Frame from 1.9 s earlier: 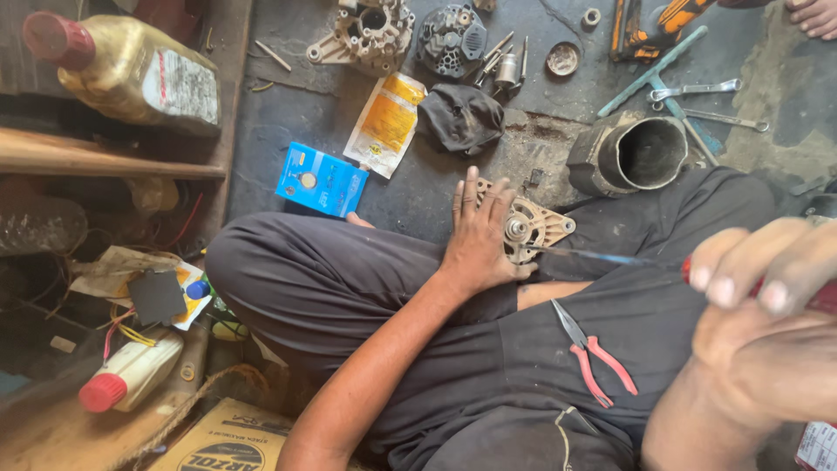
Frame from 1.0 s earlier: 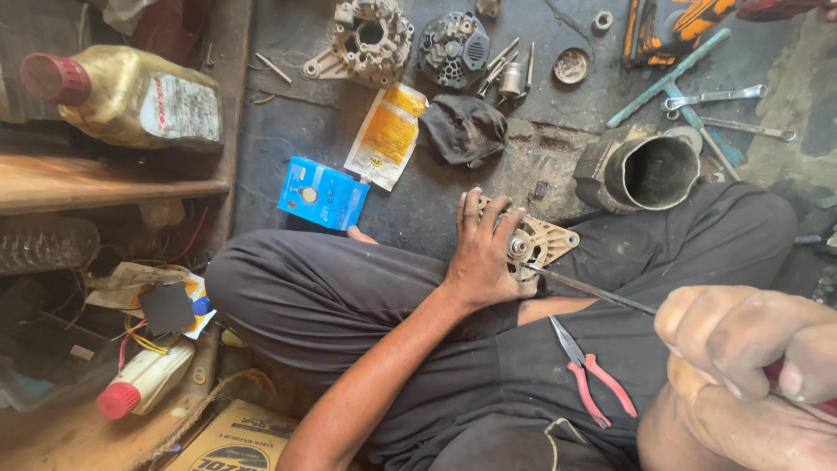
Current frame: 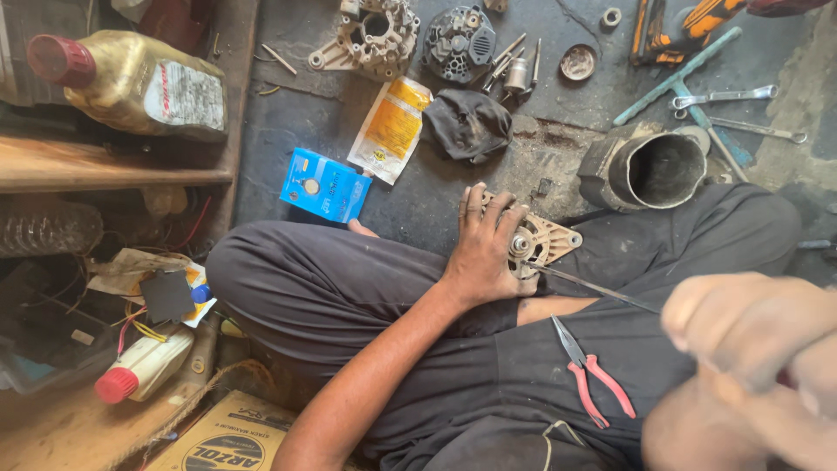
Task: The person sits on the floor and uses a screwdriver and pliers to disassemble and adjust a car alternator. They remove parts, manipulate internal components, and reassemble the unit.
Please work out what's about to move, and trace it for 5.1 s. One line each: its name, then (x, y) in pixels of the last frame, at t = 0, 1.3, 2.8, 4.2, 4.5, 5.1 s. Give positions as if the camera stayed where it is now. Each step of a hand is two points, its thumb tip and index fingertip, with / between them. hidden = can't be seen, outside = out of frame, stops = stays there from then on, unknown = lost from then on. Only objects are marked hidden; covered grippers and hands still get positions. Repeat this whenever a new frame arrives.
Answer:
red-handled screwdriver: (654, 310) (727, 263) (727, 283) (737, 259) (736, 271) (708, 253)
left hand: (531, 281)/(522, 207) (540, 277)/(525, 200) (539, 274)/(526, 196) (540, 279)/(534, 209) (543, 282)/(535, 212) (549, 257)/(548, 225)
right hand: (766, 418)/(789, 392) (588, 261)/(593, 243) (598, 284)/(605, 265) (630, 230)/(634, 242) (635, 243)/(633, 249) (616, 229)/(621, 257)

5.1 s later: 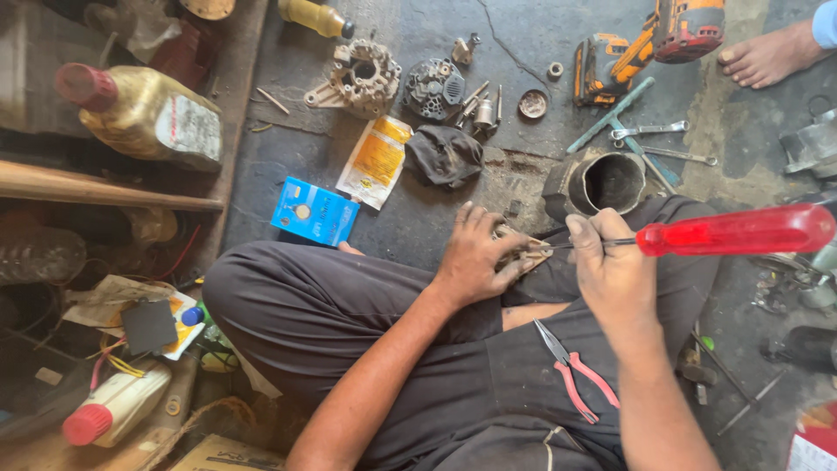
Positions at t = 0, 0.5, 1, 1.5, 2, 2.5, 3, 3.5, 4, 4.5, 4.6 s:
red-handled screwdriver: (649, 239) (663, 237) (672, 249) (663, 257) (670, 253) (802, 262) (677, 240) outside (691, 271) (664, 245) (682, 251)
left hand: (525, 266)/(521, 239) (528, 285)/(522, 224) (516, 286)/(512, 222) (518, 284)/(507, 234) (520, 280)/(508, 230) (519, 282)/(508, 226) (520, 275)/(506, 221) stops
right hand: (577, 227)/(584, 252) outside/(781, 202) (830, 216)/(793, 198) (828, 197)/(772, 204) (836, 195)/(766, 203) outside/(763, 268) outside/(751, 238) outside/(787, 320) (732, 287)/(770, 225) (603, 254)/(614, 229) (599, 243)/(609, 226)

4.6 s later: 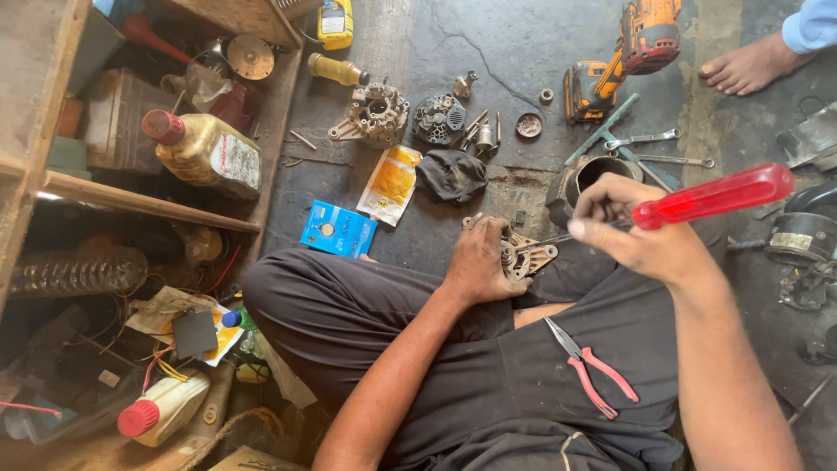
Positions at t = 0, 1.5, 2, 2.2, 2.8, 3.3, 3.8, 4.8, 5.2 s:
red-handled screwdriver: (646, 216) (587, 130) (649, 167) (654, 160) (644, 153) (654, 177) (698, 171) (638, 172) (600, 124)
alternator front housing with rotor shaft: (515, 256) (523, 254) (522, 253) (522, 254) (517, 256) (513, 258) (514, 257) (519, 252) (522, 227)
left hand: (526, 280)/(505, 224) (528, 280)/(515, 218) (529, 280)/(514, 217) (529, 280)/(513, 216) (523, 262)/(504, 214) (486, 241)/(506, 226) (498, 224)/(502, 223) (496, 213)/(498, 215) (501, 206)/(496, 191)
right hand: (575, 219)/(582, 204) (535, 196)/(535, 206) (569, 217)/(572, 208) (571, 198)/(574, 191) (583, 210)/(590, 186) (607, 176)/(600, 187) (637, 165)/(630, 173) (587, 173)/(583, 186) (565, 131)/(573, 153)

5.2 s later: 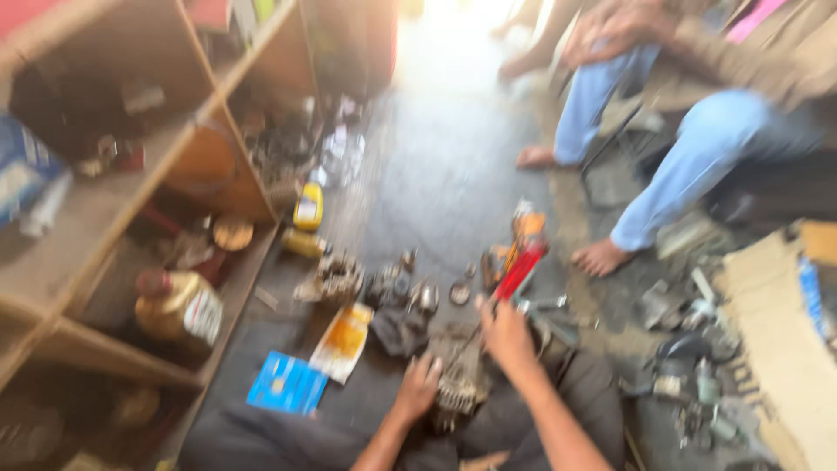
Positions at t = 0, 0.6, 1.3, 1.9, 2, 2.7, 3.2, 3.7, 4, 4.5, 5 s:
red-handled screwdriver: (502, 293) (505, 288) (493, 290) (503, 281) (499, 280) (533, 313) (535, 350) (532, 365) (541, 362) (538, 377) (544, 359)
alternator front housing with rotor shaft: (459, 382) (438, 384) (466, 395) (464, 403) (465, 399) (472, 394) (474, 402) stops
left hand: (439, 363)/(434, 350) (380, 370)/(376, 365) (467, 381)/(451, 369) (462, 364)/(459, 358) (464, 366)/(459, 359) (471, 430)/(455, 366) (471, 441)/(457, 367) (471, 438)/(460, 370) stops
right hand: (479, 298)/(488, 314) (482, 300)/(487, 313) (473, 301)/(478, 315) (491, 280)/(497, 275) (506, 263)/(500, 266) (532, 314)/(599, 279) (563, 341)/(604, 327) (603, 337)/(584, 340) (614, 336)/(593, 354) (606, 354)/(584, 370) (622, 345)/(602, 372)

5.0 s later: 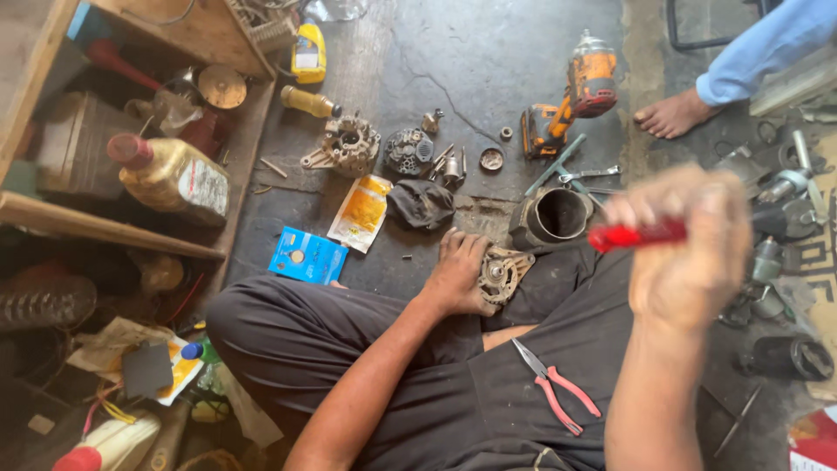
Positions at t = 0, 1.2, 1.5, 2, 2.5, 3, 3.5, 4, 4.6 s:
red-handled screwdriver: (602, 238) (627, 256) (624, 240) (630, 233) (699, 267) (685, 284) (675, 273) (681, 272) (678, 262)
left hand: (489, 306)/(487, 236) (496, 306)/(491, 236) (497, 307)/(491, 235) (496, 307)/(492, 235) (509, 306)/(496, 236) stops
right hand: (726, 225)/(684, 257) (550, 235)/(550, 229) (550, 251)/(557, 238) (557, 248)/(562, 236) (629, 245)/(616, 256) (619, 262)/(605, 269) (610, 254)/(598, 265) (619, 254)/(607, 265) (618, 245)/(605, 258)

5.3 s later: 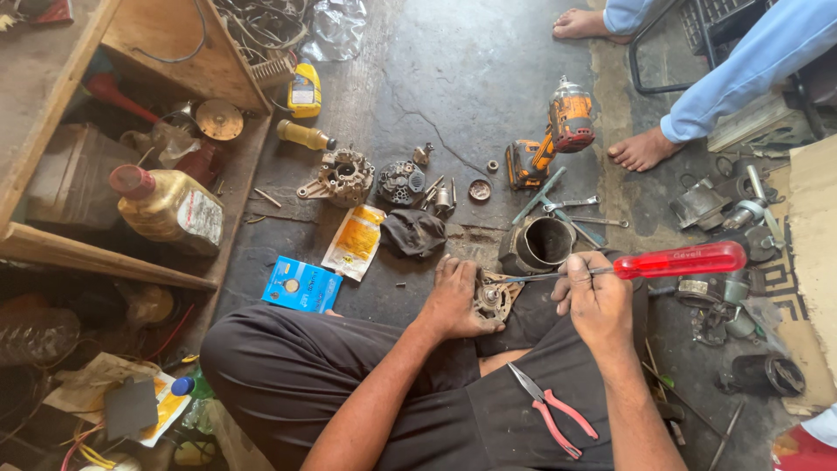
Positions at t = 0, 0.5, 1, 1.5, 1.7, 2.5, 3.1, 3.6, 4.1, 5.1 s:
red-handled screwdriver: (625, 268) (612, 261) (617, 261) (620, 244) (667, 272) (605, 284) (558, 305) (603, 269) (646, 300) (609, 242)
alternator front housing with rotor shaft: (493, 296) (491, 297) (488, 298) (489, 301) (489, 301) (477, 293) (477, 293) (486, 276) (489, 284) (499, 293)
small dark screw: hidden hidden hidden hidden hidden (436, 248) hidden hidden (389, 283) (389, 283)
left hand: (500, 329)/(475, 270) (499, 331)/(477, 267) (495, 325)/(482, 270) (474, 290)/(481, 277) (479, 290)/(480, 279) (447, 248)/(442, 248) (431, 260)/(421, 241) (503, 295)/(477, 252) (496, 328)/(483, 273) (497, 293)/(496, 282)
right hand: (574, 258)/(563, 270) (557, 261)/(552, 268) (542, 260)/(551, 255) (570, 255)/(568, 253) (612, 264)/(600, 271) (564, 281)/(560, 291) (533, 288)/(535, 293) (568, 256)/(563, 266) (605, 284)/(595, 295) (575, 249)/(558, 254)

